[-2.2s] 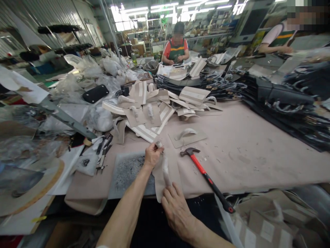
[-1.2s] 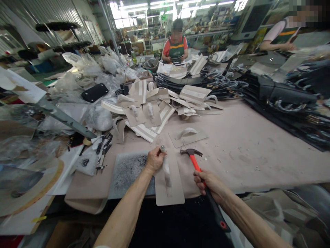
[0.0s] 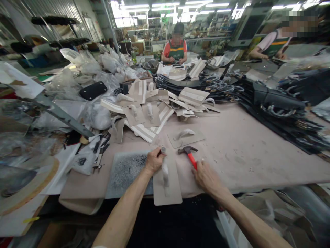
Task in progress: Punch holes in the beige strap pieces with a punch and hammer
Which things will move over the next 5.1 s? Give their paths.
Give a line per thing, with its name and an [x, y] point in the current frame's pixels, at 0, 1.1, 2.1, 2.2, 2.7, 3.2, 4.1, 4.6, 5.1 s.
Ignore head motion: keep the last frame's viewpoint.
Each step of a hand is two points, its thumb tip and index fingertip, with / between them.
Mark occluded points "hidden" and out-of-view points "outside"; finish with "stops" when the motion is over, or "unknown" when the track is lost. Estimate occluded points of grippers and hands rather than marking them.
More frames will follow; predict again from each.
red and black claw hammer: [200, 174] [202, 173] [201, 178] [200, 180] [189, 162] [192, 158] [202, 172] stops
metal hole punch: [161, 152] [156, 149] [159, 151] [160, 151] [160, 156] [161, 153] [153, 149] hidden hidden
beige panel with strap handle: [167, 177] [169, 180] [171, 181] [171, 181] [171, 181] [171, 181] [169, 182] [130, 168] hidden
left hand: [165, 155]/[165, 152] [163, 151]/[161, 149] [164, 154]/[164, 154] [164, 155]/[164, 155] [164, 157]/[164, 156] [164, 157]/[164, 156] [158, 150]/[156, 150] unknown
right hand: [193, 167]/[193, 164] [166, 165]/[168, 160] [195, 173]/[196, 174] [192, 171]/[194, 173] [186, 159]/[190, 163] [188, 160]/[191, 164] [172, 177]/[161, 174] [146, 150]/[145, 139] [145, 166]/[142, 161]

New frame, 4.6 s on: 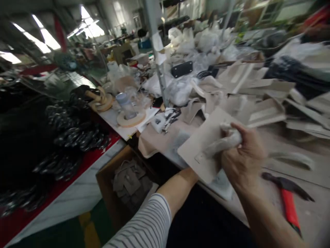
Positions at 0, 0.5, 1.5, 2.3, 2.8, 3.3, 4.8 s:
red and black claw hammer: [293, 220] [293, 220] [293, 220] [293, 220] [292, 222] [327, 206] [305, 221]
metal hole punch: hidden hidden [221, 146] [234, 149] [238, 152] [239, 154] [231, 144]
beige panel with strap handle: [294, 164] [294, 164] [256, 182] [233, 183] stops
right hand: [243, 139]/[245, 127] [218, 153]/[214, 147] [265, 164]/[272, 156] [235, 177]/[236, 167] [292, 216]/[300, 216] [315, 198]/[313, 208] [240, 181]/[235, 179]

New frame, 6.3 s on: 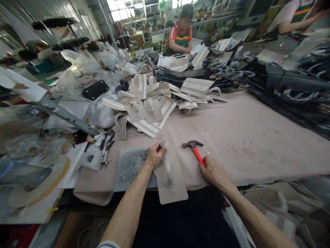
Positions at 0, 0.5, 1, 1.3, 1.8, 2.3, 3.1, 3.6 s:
red and black claw hammer: [205, 167] [189, 155] [191, 159] [201, 164] [204, 169] stops
metal hole punch: [161, 145] [162, 148] [161, 152] [161, 150] [148, 143] [147, 151] stops
beige panel with strap handle: [171, 175] [171, 175] [171, 175] [171, 175] [170, 179] [195, 196] [190, 188] [190, 188]
left hand: [166, 150]/[165, 150] [166, 151]/[166, 151] [166, 152]/[166, 152] [166, 152]/[166, 151] [157, 144]/[156, 145] [153, 152]/[151, 152] stops
right hand: [201, 163]/[203, 164] [185, 154]/[188, 158] [185, 157]/[189, 161] [196, 162]/[198, 165] [165, 176]/[164, 177] [203, 181]/[190, 170] [169, 167]/[166, 156] [165, 167]/[163, 155]

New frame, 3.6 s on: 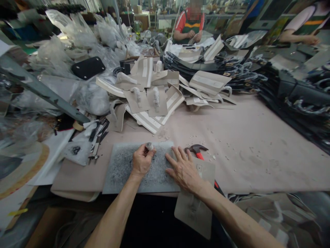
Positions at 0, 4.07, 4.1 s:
metal hole punch: [148, 148] [110, 148] [109, 148]
left hand: [155, 150]/[153, 147] [118, 147]/[113, 147] [117, 147]/[113, 147]
right hand: [166, 168]/[165, 154] [172, 171]/[173, 158] [173, 171]/[174, 158]

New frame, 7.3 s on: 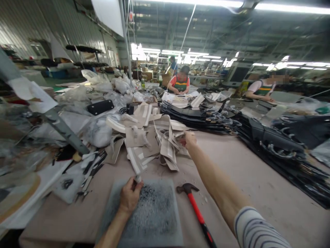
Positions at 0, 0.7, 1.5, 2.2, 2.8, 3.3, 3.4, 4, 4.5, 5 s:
red and black claw hammer: [200, 217] [200, 217] [200, 217] [202, 220] [205, 214] [222, 199] [201, 199] [200, 207] [207, 210] [207, 210]
metal hole punch: [137, 180] [138, 179] [157, 180] [157, 180] [160, 184] [160, 184] [160, 185] [160, 184] [145, 170] [159, 179]
beige panel with strap handle: hidden [165, 212] [164, 223] [165, 224] [165, 224] [165, 224] [165, 224] [165, 224] [158, 217] [165, 226]
left hand: [143, 181]/[142, 179] [143, 181]/[142, 178] [163, 184]/[161, 181] [163, 184]/[161, 182] [164, 188]/[164, 186] [164, 189]/[164, 188] [163, 189]/[164, 188] [164, 190]/[164, 187] [154, 170]/[151, 169] [166, 183]/[164, 181]

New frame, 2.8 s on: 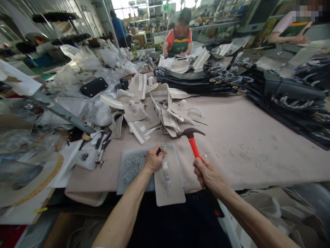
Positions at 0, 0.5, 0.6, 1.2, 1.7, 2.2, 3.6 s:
red and black claw hammer: [201, 165] [215, 150] [196, 154] [198, 162] [204, 163] [204, 163] [193, 159]
metal hole punch: [161, 149] [161, 149] [161, 150] [161, 149] [144, 139] [159, 145] [161, 150]
beige panel with strap handle: [169, 176] [169, 176] [169, 176] [169, 176] [162, 172] [168, 177] [169, 177]
left hand: [165, 151]/[165, 150] [165, 153]/[165, 152] [165, 153]/[165, 152] [165, 153]/[165, 151] [152, 138]/[150, 138] [165, 148]/[164, 146] [165, 153]/[165, 152]
right hand: [195, 159]/[195, 167] [196, 144]/[198, 150] [191, 151]/[195, 157] [189, 163]/[188, 157] [172, 167]/[170, 166] [167, 164]/[167, 160] [191, 159]/[196, 164]

